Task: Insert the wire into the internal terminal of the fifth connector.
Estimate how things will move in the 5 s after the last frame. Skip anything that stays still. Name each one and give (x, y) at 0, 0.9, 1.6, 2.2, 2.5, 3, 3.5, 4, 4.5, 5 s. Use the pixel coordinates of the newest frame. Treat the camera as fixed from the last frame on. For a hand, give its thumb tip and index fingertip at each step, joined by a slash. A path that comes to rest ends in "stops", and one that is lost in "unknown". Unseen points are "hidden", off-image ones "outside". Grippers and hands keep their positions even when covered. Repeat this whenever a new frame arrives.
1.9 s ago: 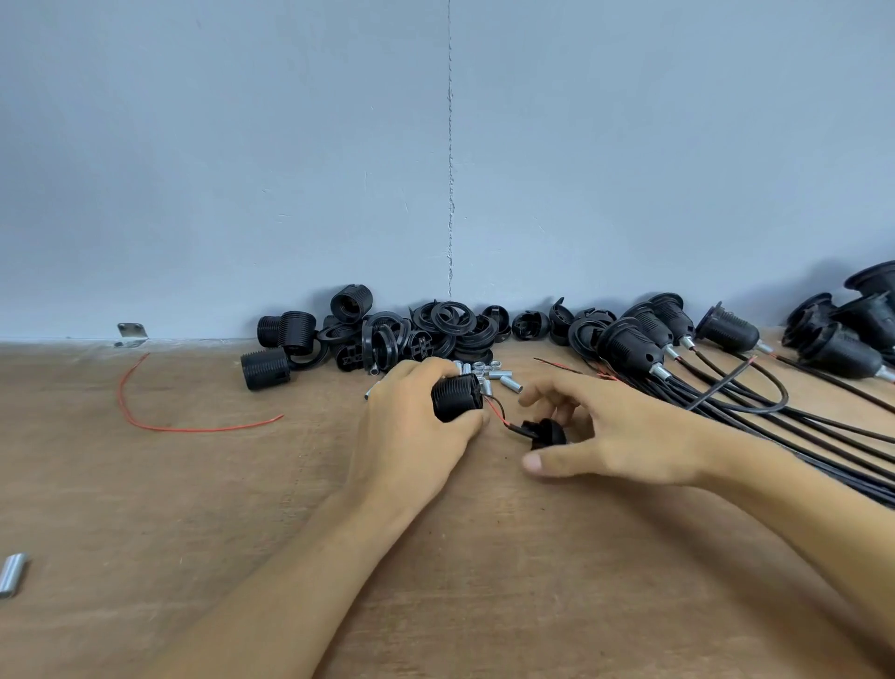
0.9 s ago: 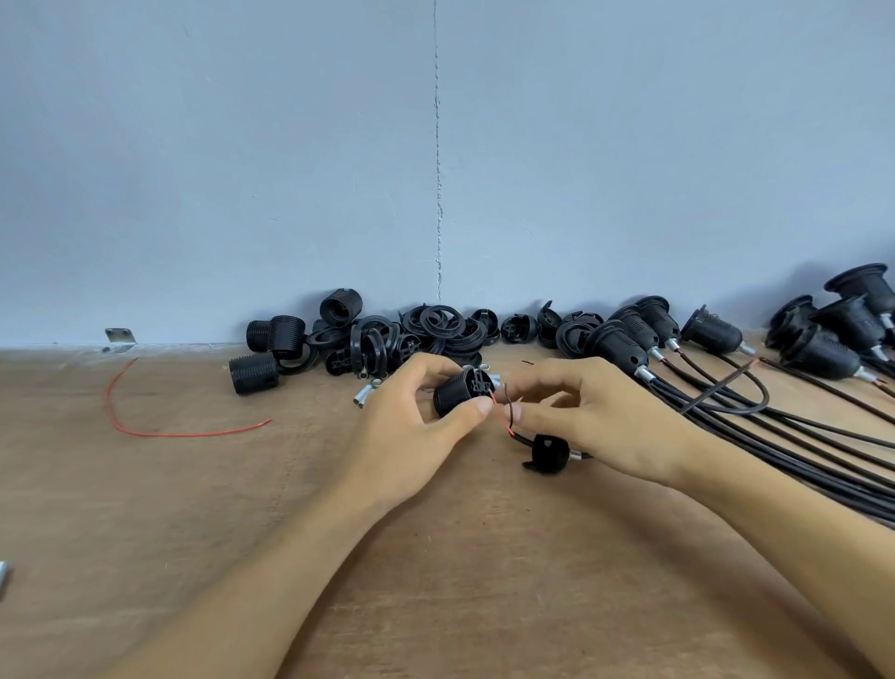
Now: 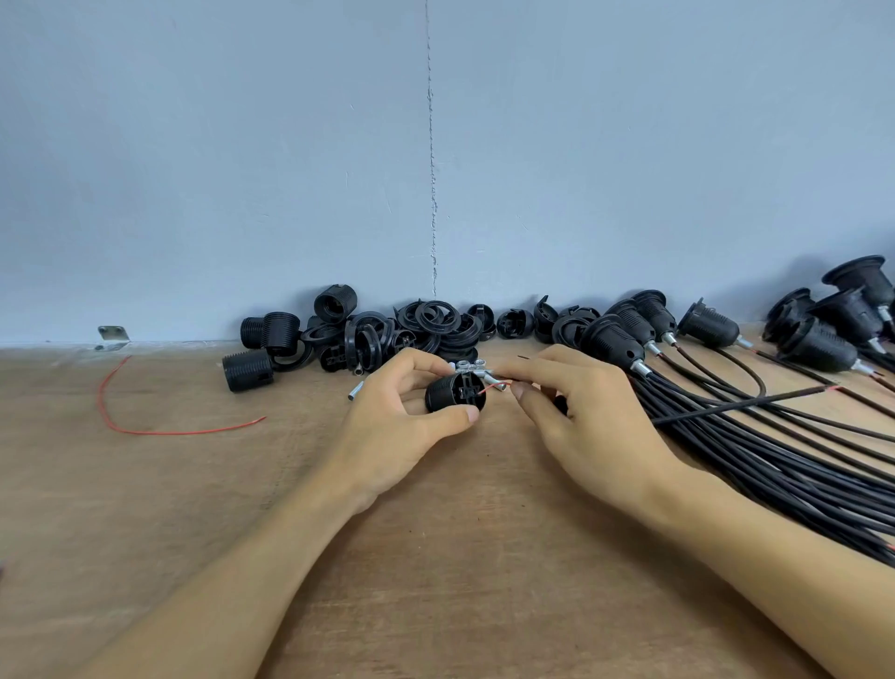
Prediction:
black threaded socket body: (454, 393) (464, 402) (471, 407) stops
left hand: (477, 419)/(456, 379) (484, 425)/(473, 378) (500, 430)/(498, 387) (501, 433)/(494, 389) (506, 436)/(496, 393) (507, 431)/(487, 392) (508, 435)/(491, 392) (513, 435)/(495, 389) (514, 440)/(494, 392) (506, 436)/(488, 388)
right hand: (518, 387)/(482, 370) (499, 403)/(494, 410) (505, 413)/(504, 420) (508, 412)/(506, 423) (509, 415)/(506, 422) (506, 419)/(507, 429) (509, 418)/(510, 430) (511, 422)/(510, 433) (512, 423)/(513, 435) (506, 415)/(504, 424)

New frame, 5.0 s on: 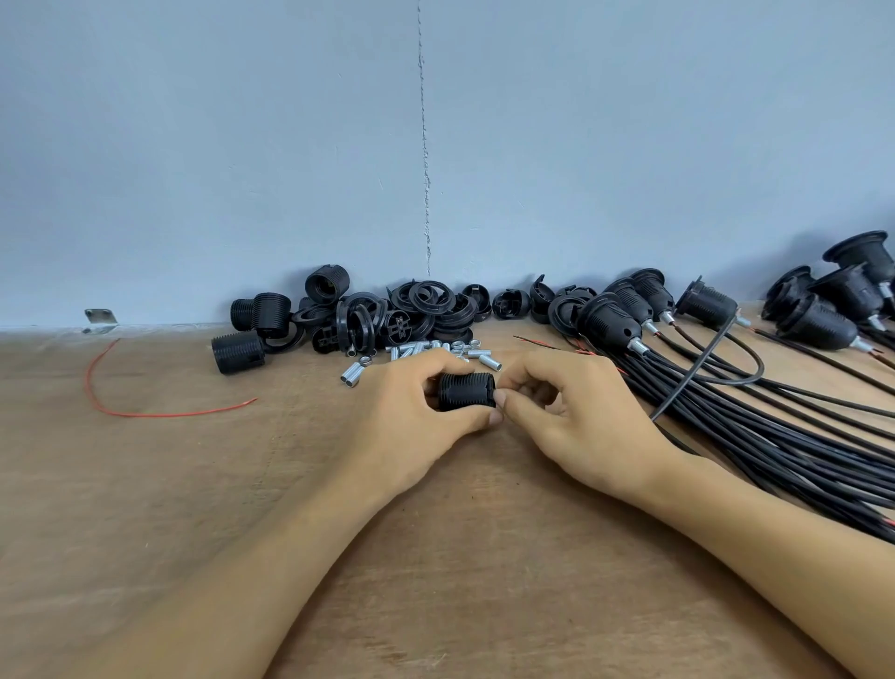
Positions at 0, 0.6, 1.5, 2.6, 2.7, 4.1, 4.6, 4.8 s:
black threaded socket body: (466, 391) (466, 396) (471, 401) (466, 395) (466, 395) (435, 361) (422, 365) (421, 364)
black socket cap with metal stem: hidden hidden hidden hidden hidden (544, 397) (540, 381) (540, 378)
black cable with red and black leads: hidden hidden hidden hidden hidden (512, 380) (511, 367) (508, 362)
left hand: (500, 415)/(482, 366) (499, 432)/(484, 374) (506, 428)/(488, 377) (502, 417)/(482, 374) (503, 416)/(479, 372) (470, 371)/(455, 328) (456, 373)/(439, 338) (456, 371)/(437, 337)
right hand: (500, 394)/(499, 403) (500, 399)/(499, 408) (502, 406)/(502, 415) (504, 403)/(502, 410) (507, 402)/(503, 410) (534, 368)/(528, 410) (534, 372)/(538, 370) (534, 358)/(533, 372)

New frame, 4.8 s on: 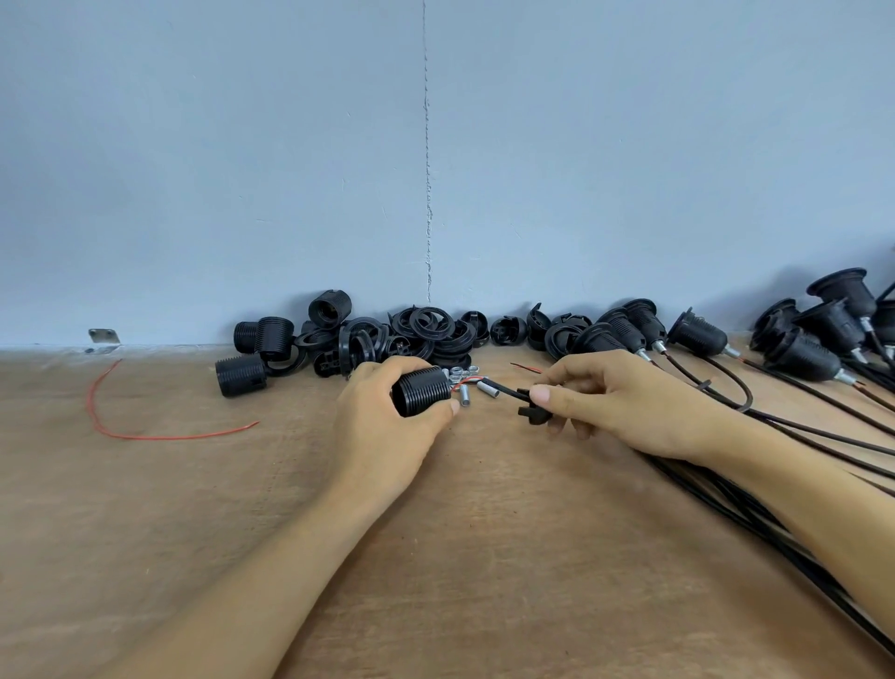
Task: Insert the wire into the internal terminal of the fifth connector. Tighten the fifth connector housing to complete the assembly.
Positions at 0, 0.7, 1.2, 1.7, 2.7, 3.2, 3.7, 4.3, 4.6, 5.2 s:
black threaded socket body: (421, 391) (426, 393) (437, 398) (452, 391) (459, 386) (463, 391) stops
black socket cap with metal stem: (537, 407) (508, 395) (489, 418) (504, 402) (512, 392) (510, 396) (509, 401) (504, 405) stops
black cable with red and black leads: (506, 391) (485, 386) (482, 405) (493, 393) (498, 384) hidden hidden hidden hidden hidden
left hand: (455, 398)/(437, 365) (462, 403)/(443, 367) (470, 410)/(455, 369) (474, 409)/(453, 362) (466, 386)/(464, 368) (465, 384)/(462, 374) (467, 385)/(466, 373) (466, 385)/(468, 385) (470, 385)/(465, 382) (480, 391)/(478, 383)
right hand: (531, 388)/(530, 401) (522, 398)/(527, 394) (493, 439)/(490, 404) (511, 402)/(488, 406) (518, 397)/(505, 378) (514, 399)/(501, 387) (514, 402)/(497, 386) (510, 406)/(489, 390) (511, 409)/(488, 392) (506, 424)/(488, 390)

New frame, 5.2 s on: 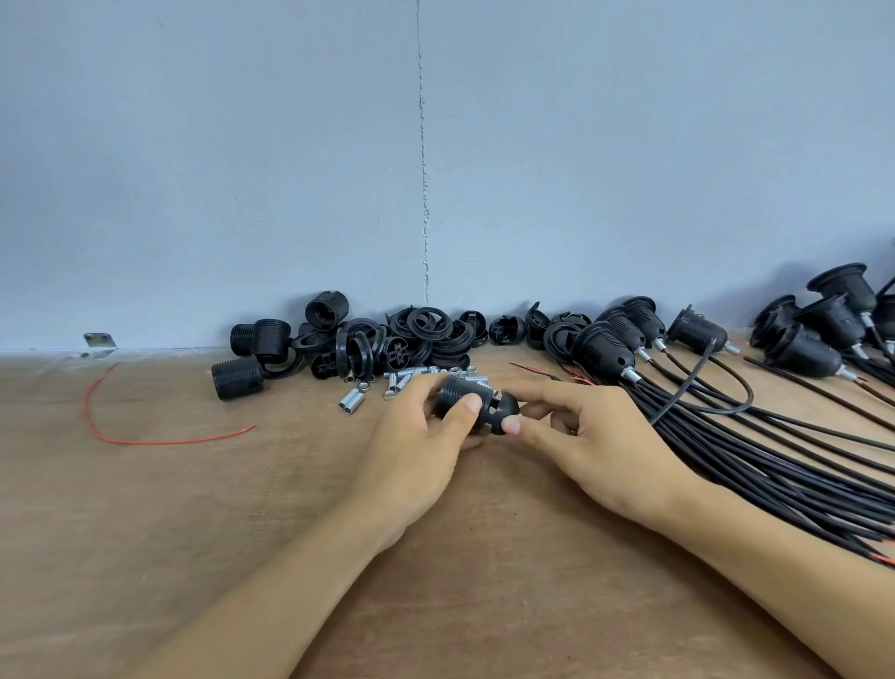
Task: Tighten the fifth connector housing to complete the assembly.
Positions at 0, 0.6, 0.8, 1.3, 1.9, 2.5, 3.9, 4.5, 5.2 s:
black cable with red and black leads: hidden hidden hidden (555, 418) (542, 443) (542, 446) hidden (603, 399) (543, 413)
black threaded shade ring: (429, 323) (429, 323) (429, 323) (429, 323) (429, 323) (429, 323) (426, 324) (425, 358) (447, 393)
left hand: (479, 392)/(477, 384) (506, 400)/(488, 401) (506, 401)/(490, 394) (471, 385)/(463, 373) (511, 409)/(479, 393) (505, 413)/(485, 407) (481, 420)/(477, 404) (401, 343)/(422, 365) (445, 382)/(447, 399)
right hand: (505, 424)/(487, 391) (502, 425)/(487, 409) (500, 425)/(484, 406) (511, 421)/(491, 371) (500, 440)/(483, 406) (493, 446)/(471, 395) (434, 340)/(428, 319) (435, 392)/(428, 376) (481, 432)/(481, 382)

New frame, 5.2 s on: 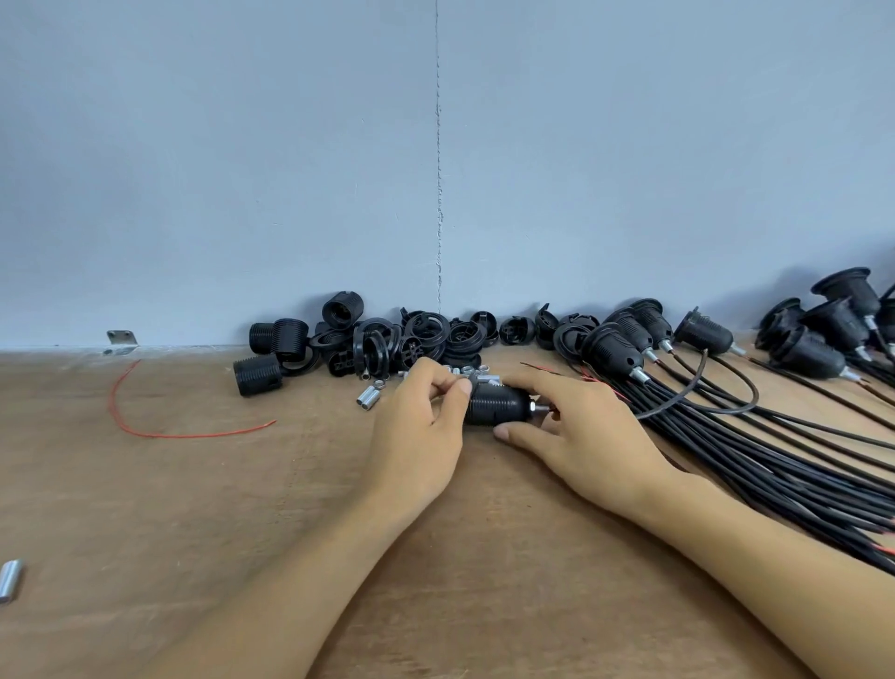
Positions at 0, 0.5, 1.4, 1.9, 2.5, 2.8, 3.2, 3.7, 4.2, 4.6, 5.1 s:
black threaded socket body: (485, 405) (485, 390) (486, 393) (494, 386) (494, 382) (496, 377) (495, 379) (499, 380) (497, 380) (505, 373) (486, 412)
black socket cap with metal stem: (519, 406) (520, 394) (518, 399) (527, 388) (527, 385) (533, 375) (531, 377) (534, 378) (532, 379) (541, 371) (519, 404)
black cable with red and black leads: (555, 410) (557, 406) (554, 412) (565, 412) (565, 401) (570, 403) (570, 403) (571, 401) (570, 403) (576, 397) (560, 420)
black threaded shade ring: (463, 391) (462, 374) (464, 376) (476, 373) (475, 369) (480, 365) (477, 370) (481, 365) (480, 374) (489, 368) (470, 410)
left hand: (461, 380)/(463, 396) (446, 368)/(452, 378) (451, 372)/(454, 387) (465, 381)/(470, 390) (459, 376)/(464, 384) (461, 387)/(471, 376) (465, 404)/(484, 352) (475, 374)/(471, 383) (460, 411)/(468, 331) (472, 402)/(484, 378) (438, 336)/(497, 375)
right hand: (495, 429)/(495, 380) (494, 409)/(498, 372) (490, 419)/(495, 377) (511, 387)/(503, 379) (507, 392)/(501, 362) (520, 376)/(510, 385) (516, 380)/(504, 381) (515, 377)/(501, 365) (519, 381)/(510, 363) (527, 372)/(514, 360) (507, 400)/(491, 381)

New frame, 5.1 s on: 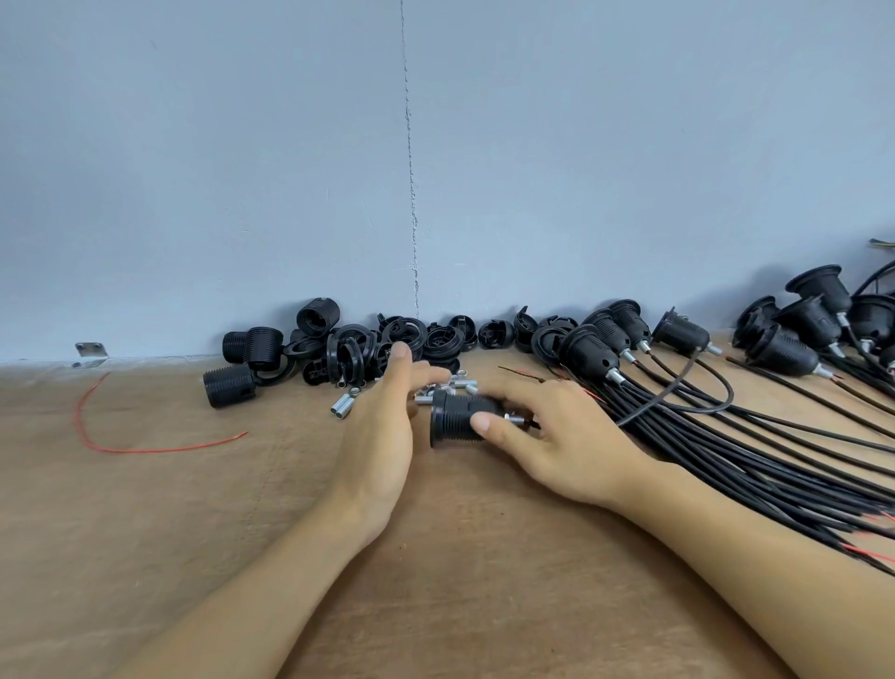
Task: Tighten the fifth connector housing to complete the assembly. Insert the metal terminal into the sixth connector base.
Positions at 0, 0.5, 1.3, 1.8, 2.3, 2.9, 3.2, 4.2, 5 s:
black threaded socket body: (459, 419) (477, 376) (483, 379) (483, 380) (510, 348) (610, 317) (596, 322) stops
black socket cap with metal stem: (492, 409) (513, 376) (514, 375) (515, 375) (536, 355) hidden hidden (604, 339) (604, 339)
black cable with red and black leads: (533, 424) (548, 393) hidden hidden hidden hidden hidden hidden hidden
black threaded shade ring: (438, 417) (458, 377) (464, 380) (466, 382) (493, 344) (599, 312) (591, 314) stops
left hand: (406, 343)/(469, 380) (425, 355)/(454, 343) (424, 362)/(441, 418) (452, 377)/(459, 378) (472, 402)/(427, 457) (481, 415)/(449, 463) (483, 424)/(456, 468) (416, 401)/(429, 388) (424, 410)/(429, 409)
right hand: (479, 406)/(465, 386) (497, 380)/(489, 357) (499, 379)/(496, 356) (497, 382)/(495, 361) (516, 369)/(525, 326) (610, 324)/(599, 319) (569, 349)/(570, 328) (443, 402)/(424, 386) (455, 420)/(439, 408)

